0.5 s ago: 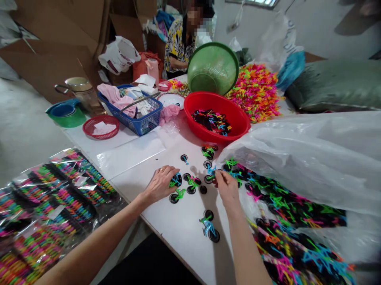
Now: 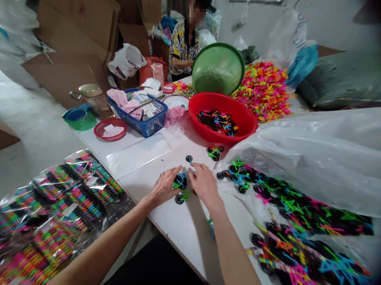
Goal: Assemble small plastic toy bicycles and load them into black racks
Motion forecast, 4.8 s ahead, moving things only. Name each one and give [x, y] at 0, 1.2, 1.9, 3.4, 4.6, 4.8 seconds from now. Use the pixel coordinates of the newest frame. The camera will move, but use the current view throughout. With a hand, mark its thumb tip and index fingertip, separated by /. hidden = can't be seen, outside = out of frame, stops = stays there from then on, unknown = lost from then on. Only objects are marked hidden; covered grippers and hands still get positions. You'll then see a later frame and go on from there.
green and orange toy bicycle: [215, 152] [215, 152] [215, 152] hidden [183, 159] [184, 158]
green toy bicycle: hidden hidden hidden [258, 140] [209, 161] [227, 135]
left hand: [178, 188]/[182, 167] [189, 171]/[192, 167] [184, 174]/[187, 171] unknown
right hand: [196, 173]/[195, 167] [179, 200]/[193, 176] [182, 191]/[191, 173] [251, 130]/[247, 136] [213, 161]/[211, 163] [221, 141]/[221, 141]

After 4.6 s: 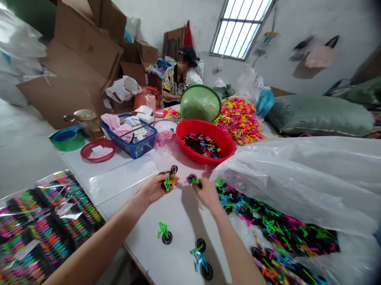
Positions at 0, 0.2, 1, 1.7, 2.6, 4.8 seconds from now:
green and orange toy bicycle: [170, 180] [171, 178] [162, 190] [179, 209] hidden hidden
green toy bicycle: [193, 181] [207, 157] [177, 194] [209, 191] hidden hidden
left hand: [170, 176]/[174, 173] [170, 176]/[175, 172] [161, 186]/[165, 181] [179, 202]/[186, 193] [227, 137]/[225, 132] unknown
right hand: [197, 182]/[195, 184] [202, 162]/[202, 162] [185, 194]/[183, 195] [210, 193]/[211, 193] [220, 232]/[218, 223] outside

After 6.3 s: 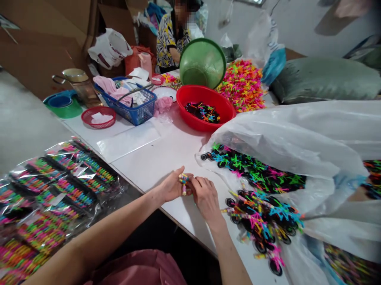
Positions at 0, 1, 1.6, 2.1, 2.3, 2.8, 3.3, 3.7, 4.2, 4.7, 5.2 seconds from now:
bunch of colorful patterned sticks: [185, 183] [182, 177] [185, 181] [183, 174] [181, 175] [188, 176] [198, 163] [201, 170] [197, 163] [203, 170] [206, 171]
left hand: [186, 168]/[192, 176] [186, 163]/[190, 174] [194, 179]/[197, 179] [190, 171]/[193, 171] [190, 174]/[193, 176] [197, 179]/[199, 178] [205, 158]/[205, 160] [210, 169]/[207, 171] [206, 162]/[205, 164] [213, 169]/[211, 172] [214, 169]/[213, 172]
right hand: [193, 185]/[189, 179] [192, 176]/[187, 169] [197, 173]/[197, 170] [190, 189]/[183, 185] [190, 187]/[188, 182] [232, 151]/[229, 151] [227, 152]/[224, 153] [226, 146]/[230, 142] [230, 153]/[227, 151] [221, 147]/[227, 151] [225, 142]/[227, 143]

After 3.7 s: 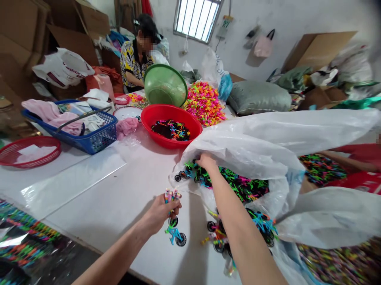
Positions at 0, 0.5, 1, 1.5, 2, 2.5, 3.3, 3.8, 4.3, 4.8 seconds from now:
bunch of colorful patterned sticks: [173, 199] [168, 190] [176, 198] [179, 198] [162, 194] [153, 208] [157, 229] [153, 215] [154, 225] [153, 232]
pink toy bicycle with blue fork: hidden hidden hidden [198, 157] [182, 202] [184, 208] [177, 228] hidden hidden hidden
left hand: [181, 198]/[180, 199] [177, 188]/[177, 189] [185, 194]/[185, 197] [186, 194]/[187, 196] [175, 195]/[173, 196] [165, 210]/[167, 209] [173, 231]/[169, 231] [166, 219]/[165, 210] [170, 228]/[170, 225] [171, 236]/[169, 231]
right hand: [197, 162]/[201, 157] [202, 169]/[199, 167] [193, 164]/[200, 166] [196, 159]/[198, 158] [182, 211]/[184, 189] [182, 210]/[180, 215] [176, 223]/[180, 234] [198, 235]/[201, 225] [181, 223]/[178, 229] [179, 230]/[183, 240]

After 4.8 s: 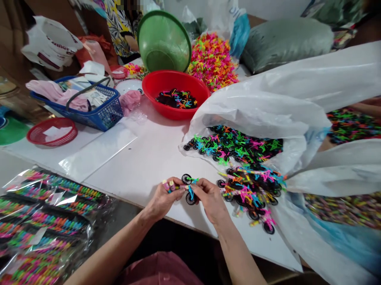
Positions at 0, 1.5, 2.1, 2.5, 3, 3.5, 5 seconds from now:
bunch of colorful patterned sticks: [170, 186] [176, 154] [182, 172] [186, 178] [175, 176] [196, 165] [187, 176]
pink toy bicycle with orange fork: hidden [184, 165] [192, 175] [195, 181] [255, 176] hidden hidden
left hand: [186, 189]/[184, 186] [188, 149]/[188, 155] [188, 174]/[189, 176] [190, 181]/[189, 183] [187, 178]/[187, 175] [203, 167]/[201, 163] [192, 178]/[189, 181]
right hand: [193, 183]/[197, 191] [198, 161]/[193, 151] [197, 169]/[199, 174] [193, 177]/[198, 185] [245, 168]/[244, 165] [222, 148]/[222, 147] [195, 182]/[199, 176]

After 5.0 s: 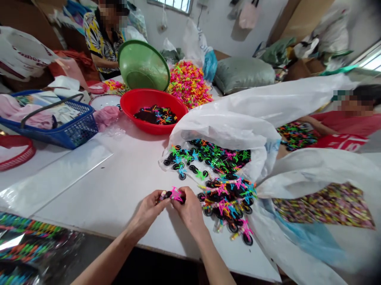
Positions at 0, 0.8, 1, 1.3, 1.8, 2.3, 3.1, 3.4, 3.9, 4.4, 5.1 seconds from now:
bunch of colorful patterned sticks: [163, 195] [164, 203] [163, 210] hidden hidden hidden hidden hidden hidden hidden hidden
pink toy bicycle: [176, 196] [172, 203] [170, 212] [180, 207] hidden hidden hidden hidden hidden hidden hidden
blue toy bicycle: hidden hidden hidden hidden hidden hidden hidden hidden hidden [175, 157] [188, 163]
left hand: [168, 197]/[165, 200] [164, 203]/[168, 204] [165, 210]/[166, 213] [179, 204]/[180, 207] [180, 180]/[186, 178] [182, 159]/[185, 152] [193, 150]/[193, 145] [168, 153]/[171, 152] [171, 160]/[173, 157] [170, 160]/[172, 159] [185, 168]/[187, 165]
right hand: [172, 200]/[177, 193] [171, 199]/[175, 205] [170, 205]/[175, 212] [186, 202]/[188, 209] [194, 172]/[193, 166] [211, 152]/[214, 149] [196, 145]/[193, 145] [179, 159]/[172, 149] [198, 155]/[195, 152] [196, 154]/[193, 149] [192, 164]/[190, 163]

